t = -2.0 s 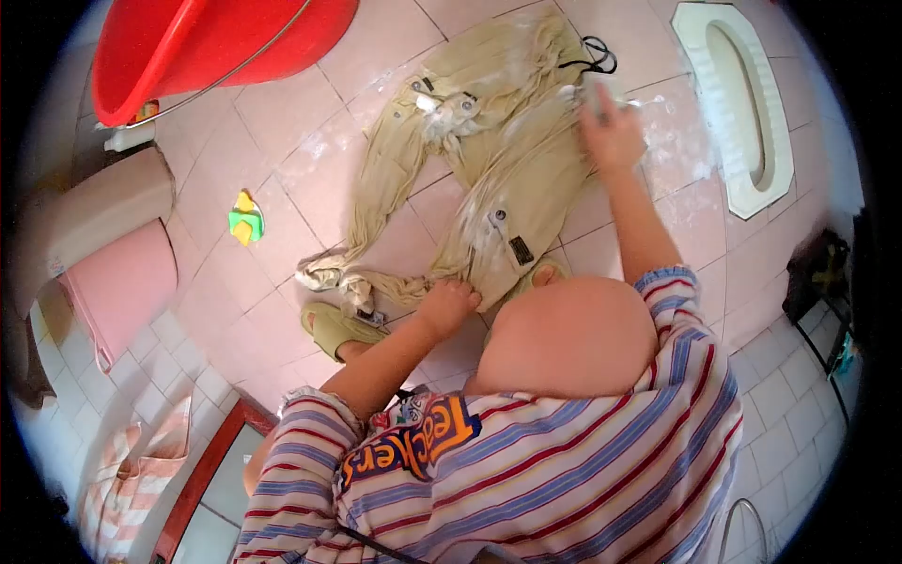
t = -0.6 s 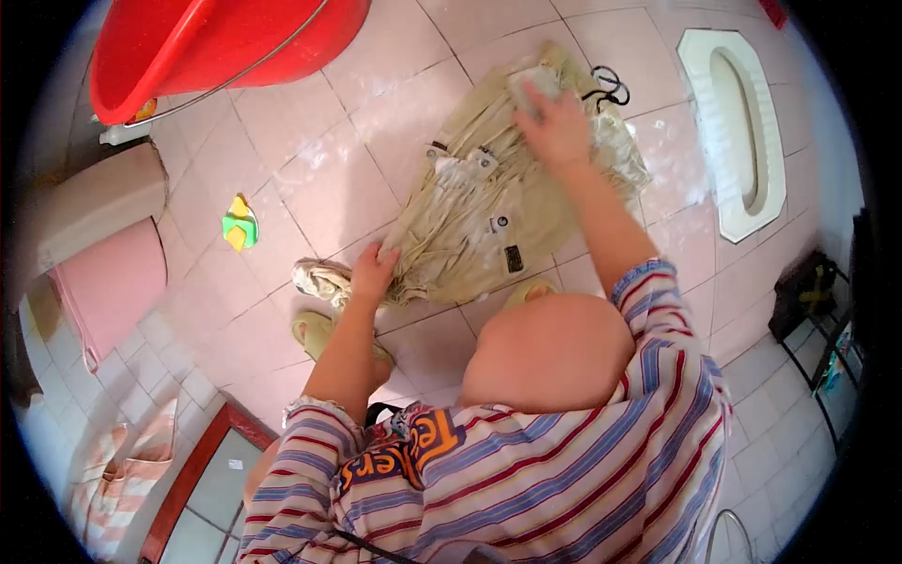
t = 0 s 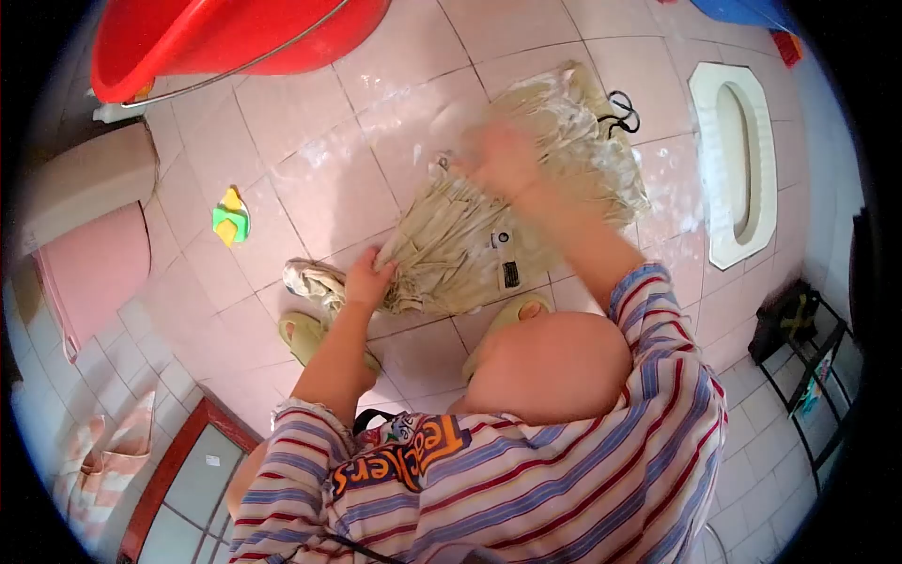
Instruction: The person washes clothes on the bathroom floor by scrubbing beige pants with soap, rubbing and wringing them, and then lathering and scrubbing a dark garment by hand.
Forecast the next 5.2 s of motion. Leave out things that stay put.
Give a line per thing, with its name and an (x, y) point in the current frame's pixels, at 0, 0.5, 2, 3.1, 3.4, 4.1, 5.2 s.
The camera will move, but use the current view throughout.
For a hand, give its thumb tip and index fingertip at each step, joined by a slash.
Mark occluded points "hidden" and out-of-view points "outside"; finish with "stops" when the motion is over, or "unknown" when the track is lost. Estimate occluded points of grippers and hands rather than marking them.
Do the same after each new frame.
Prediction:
beige pants: (505, 204) (505, 204) (521, 175) (506, 170) (494, 181) (511, 178) (503, 193)
white scrubbing brush: (462, 127) (501, 111) (436, 133) (402, 194) (532, 49) (427, 204) (593, 119)
left hand: (394, 261)/(384, 251) (394, 259)/(382, 248) (394, 225)/(379, 217) (382, 263)/(374, 256) (382, 265)/(370, 254) (381, 266)/(369, 254) (398, 299)/(395, 294)
right hand: (459, 164)/(457, 131) (488, 142)/(490, 108) (430, 169)/(423, 138) (414, 194)/(396, 173) (522, 66)/(522, 41) (432, 232)/(418, 210) (575, 144)/(579, 116)

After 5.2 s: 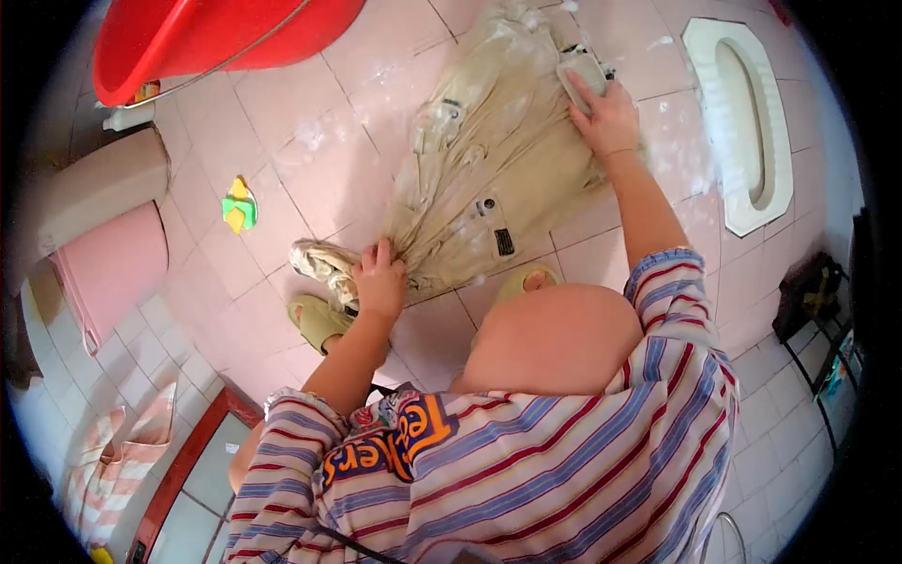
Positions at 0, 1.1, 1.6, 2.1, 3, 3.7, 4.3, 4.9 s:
white scrubbing brush: (581, 78) (612, 112) (632, 127) (640, 131) (542, 195) (642, 140) (595, 171) (535, 223)
right hand: (566, 104)/(567, 76) (595, 131)/(601, 100) (611, 138)/(625, 115) (620, 143)/(632, 122) (532, 199)/(533, 173) (620, 152)/(636, 128) (573, 185)/(588, 155) (540, 243)/(541, 210)

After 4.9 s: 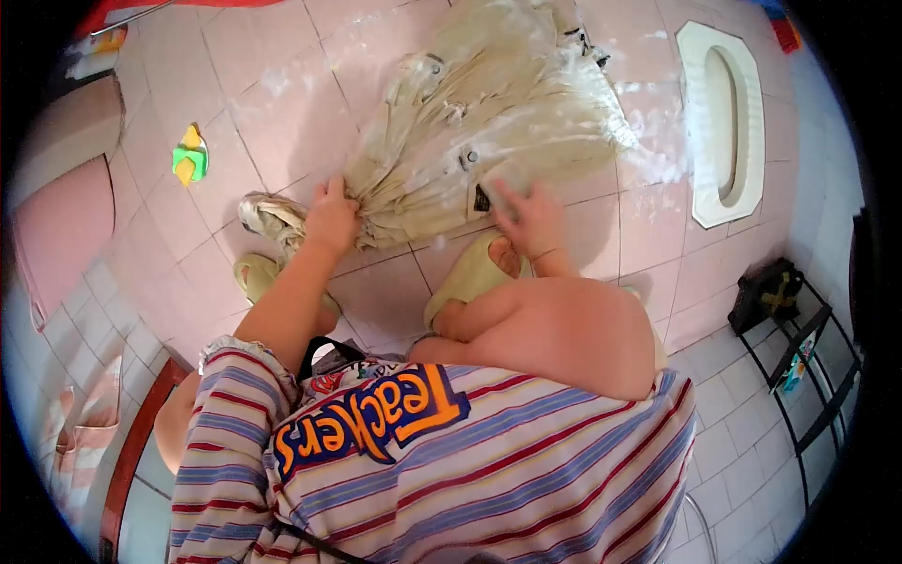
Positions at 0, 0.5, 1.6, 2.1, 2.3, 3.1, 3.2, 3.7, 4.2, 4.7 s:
white scrubbing brush: (505, 188) (513, 187) (612, 128) (605, 137) (525, 188) (500, 158) (492, 159) (593, 95) (552, 81) (484, 9)
left hand: (356, 218)/(352, 211) (359, 222)/(351, 206) (354, 214)/(348, 199) (359, 217)/(355, 212) (356, 220)/(353, 208) (359, 220)/(355, 211) (356, 217)/(350, 208) (424, 74)/(434, 52) (386, 168)/(394, 134) (391, 187)/(400, 136)
right hand: (508, 209)/(512, 175) (526, 180)/(539, 153) (590, 131)/(604, 116) (582, 143)/(601, 126) (513, 191)/(526, 164) (497, 161)/(505, 131) (490, 169)/(485, 137) (576, 106)/(584, 78) (532, 102)/(546, 65) (465, 28)/outside

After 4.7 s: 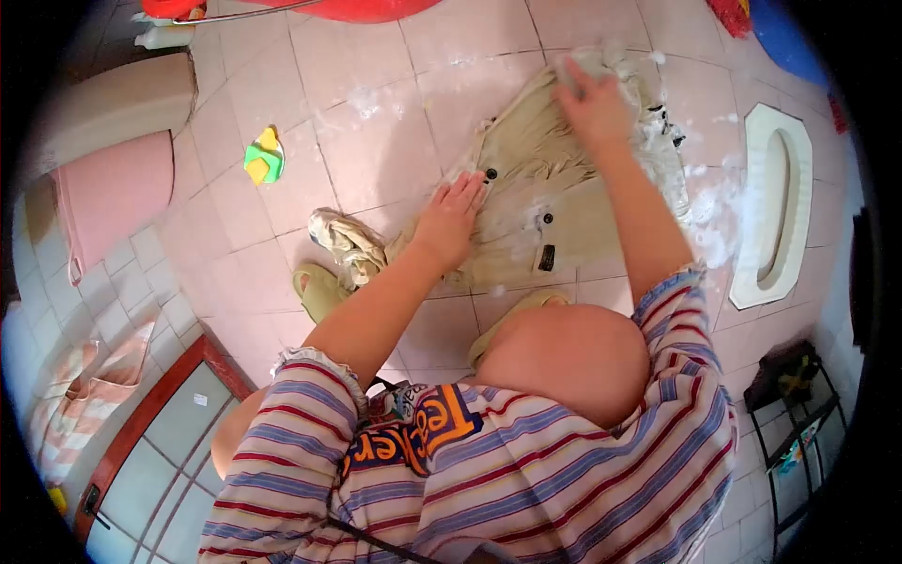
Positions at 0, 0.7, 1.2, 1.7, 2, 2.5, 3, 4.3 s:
beige pants: (543, 183) (559, 192) (552, 194) (554, 180) (568, 177) (569, 169) (566, 171) (596, 177)
white scrubbing brush: (578, 76) (504, 120) (520, 144) (603, 102) (502, 122) (412, 192) (399, 201) (530, 176)
left hand: (464, 233)/(481, 187) (463, 246)/(482, 189) (446, 282)/(448, 217) (393, 237)/(373, 205) (379, 249)/(370, 239) (385, 236)/(380, 229) (388, 246)/(385, 235) (389, 273)/(411, 253)
right hand: (557, 93)/(565, 63) (501, 149)/(494, 116) (520, 170)/(514, 134) (581, 104)/(608, 79) (502, 160)/(490, 132) (431, 223)/(404, 206) (425, 200)/(400, 179) (513, 203)/(521, 170)

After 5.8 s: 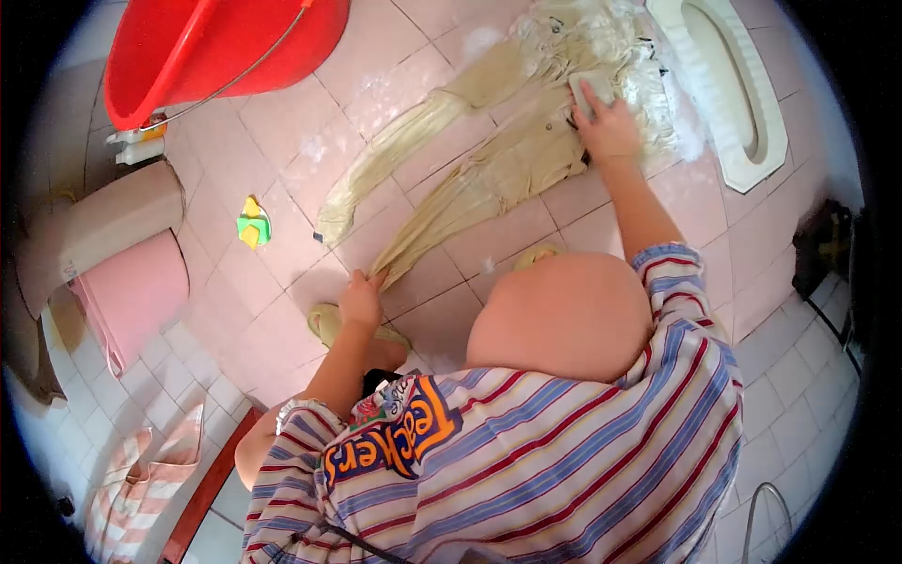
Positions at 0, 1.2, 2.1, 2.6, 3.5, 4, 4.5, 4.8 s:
beige pants: (536, 134) (533, 150) (549, 140) (555, 132) (532, 141) (528, 140) (538, 137) (547, 126)
white scrubbing brush: (591, 93) (583, 88) (434, 211) (472, 151) (580, 96) (577, 93) (587, 106) (435, 192)
left hand: (370, 293)/(384, 273) (405, 243)/(385, 228) (379, 239)/(386, 234) (361, 247)/(366, 253) (353, 259)/(336, 270) (366, 257)/(349, 258) (356, 259)/(338, 264) (366, 232)/(358, 217)
right hand: (575, 109)/(582, 83) (570, 109)/(570, 76) (446, 219)/(433, 188) (466, 191)/(456, 160) (560, 117)/(564, 92) (557, 117)/(558, 90) (571, 127)/(573, 99) (459, 202)/(457, 172)

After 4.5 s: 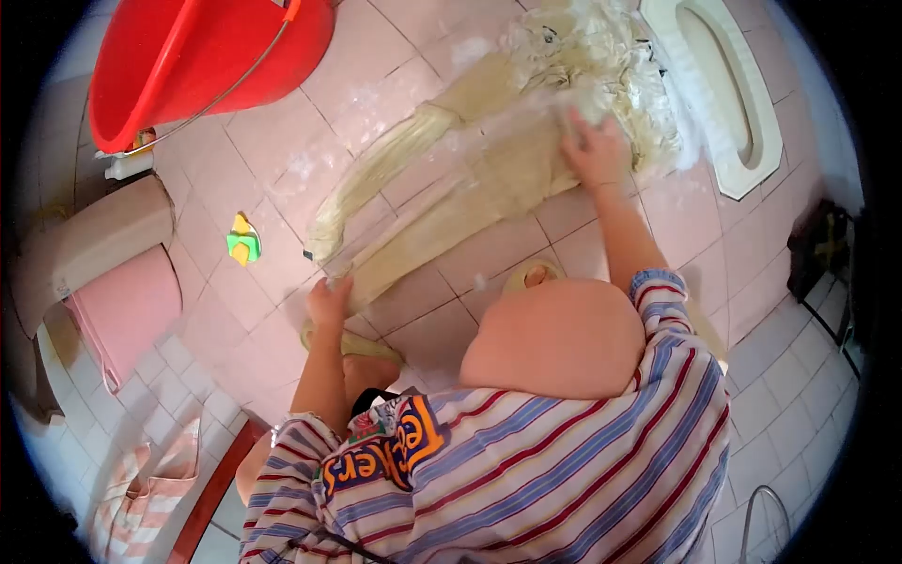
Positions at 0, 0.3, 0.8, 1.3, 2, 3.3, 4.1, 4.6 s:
beige pants: (528, 148) (537, 137) (539, 126) (521, 141) (533, 153) (514, 149) (498, 148) (494, 154)
white scrubbing brush: (578, 117) (423, 210) (497, 146) (562, 109) (438, 236) (546, 93) (561, 70) (491, 67)
left hand: (346, 275)/(329, 280) (356, 249)/(347, 234) (368, 258)/(358, 250) (393, 265)/(388, 260) (397, 267)/(382, 262) (387, 252)/(378, 255) (349, 203)/(327, 194) (369, 267)/(368, 275)
right hand: (562, 139)/(563, 110) (448, 220)/(446, 189) (479, 178)/(479, 145) (543, 126)/(556, 99) (452, 243)/(441, 213) (543, 117)/(541, 86) (540, 93)/(551, 59) (481, 107)/(471, 76)

